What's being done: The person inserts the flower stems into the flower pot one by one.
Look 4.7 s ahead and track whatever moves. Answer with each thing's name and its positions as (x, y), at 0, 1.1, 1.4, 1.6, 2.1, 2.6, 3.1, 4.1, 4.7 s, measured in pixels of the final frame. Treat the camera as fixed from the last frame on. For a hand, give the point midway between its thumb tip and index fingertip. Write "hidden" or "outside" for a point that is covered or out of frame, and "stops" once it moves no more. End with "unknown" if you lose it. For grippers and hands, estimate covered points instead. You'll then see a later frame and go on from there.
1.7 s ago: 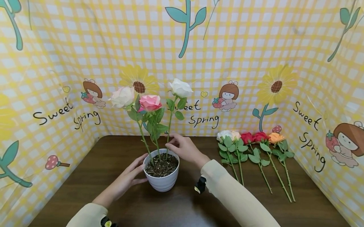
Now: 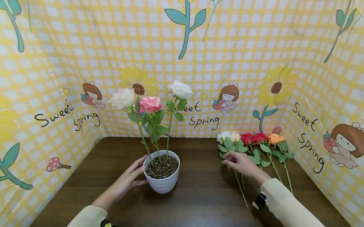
white rose with stem: (227, 150) (230, 158) (229, 157) (227, 154) (227, 144) (225, 128) (210, 114) (172, 106) (161, 115)
right hand: (216, 159) (226, 171) (226, 170) (225, 169) (223, 160) (218, 149) (204, 139) (163, 134) (156, 138)

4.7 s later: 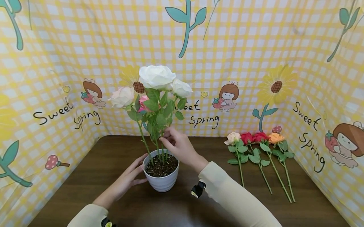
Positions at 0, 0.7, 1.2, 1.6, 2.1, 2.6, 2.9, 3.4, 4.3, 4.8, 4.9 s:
white rose with stem: (160, 113) (158, 121) (156, 123) stops
right hand: (156, 137) (155, 143) (154, 146) (153, 146) (153, 148) (153, 149) (154, 149) (153, 150) (155, 150) (163, 149) (166, 148)

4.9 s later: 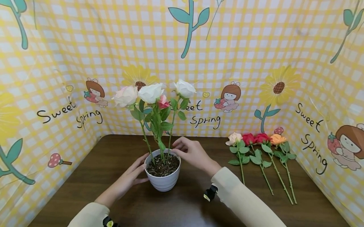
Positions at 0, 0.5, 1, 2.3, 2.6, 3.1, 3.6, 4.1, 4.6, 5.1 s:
peach rose with stem: (240, 155) (240, 155) (240, 155) (238, 156) (240, 156) (239, 156) (238, 149) (232, 140) (219, 127) (203, 122)
right hand: (167, 148) (183, 149) (207, 153) (232, 166) (233, 168) (233, 166) (231, 161) (225, 154) (212, 147) (195, 143)

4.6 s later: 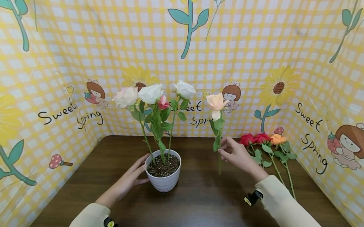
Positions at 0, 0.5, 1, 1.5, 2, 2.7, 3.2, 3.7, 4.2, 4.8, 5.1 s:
peach rose with stem: (219, 127) (203, 122) (188, 117) (167, 123) (156, 129) (151, 134) (146, 136) (147, 137) (151, 136) (148, 138) (149, 139)
right hand: (213, 148) (195, 144) (178, 142) (161, 147) (151, 147) (148, 149) (147, 153) stops

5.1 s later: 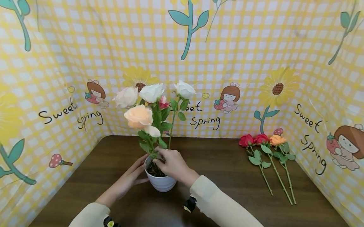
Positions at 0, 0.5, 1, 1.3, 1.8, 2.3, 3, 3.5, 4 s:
right hand: (148, 155) (150, 157) (150, 158) (150, 157) (156, 157) (169, 152) (196, 152) (227, 156) (248, 162)

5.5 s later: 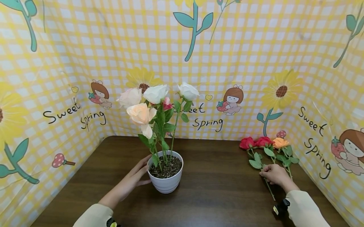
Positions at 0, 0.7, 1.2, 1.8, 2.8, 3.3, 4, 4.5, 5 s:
red rose with stem: (258, 161) (247, 150) (234, 135) (215, 125) (185, 119) (178, 125) (171, 128) (172, 131) (168, 135)
right hand: (254, 173) (242, 161) (227, 151) (206, 145) (175, 138) (170, 140) (167, 144) (165, 146) (166, 150)

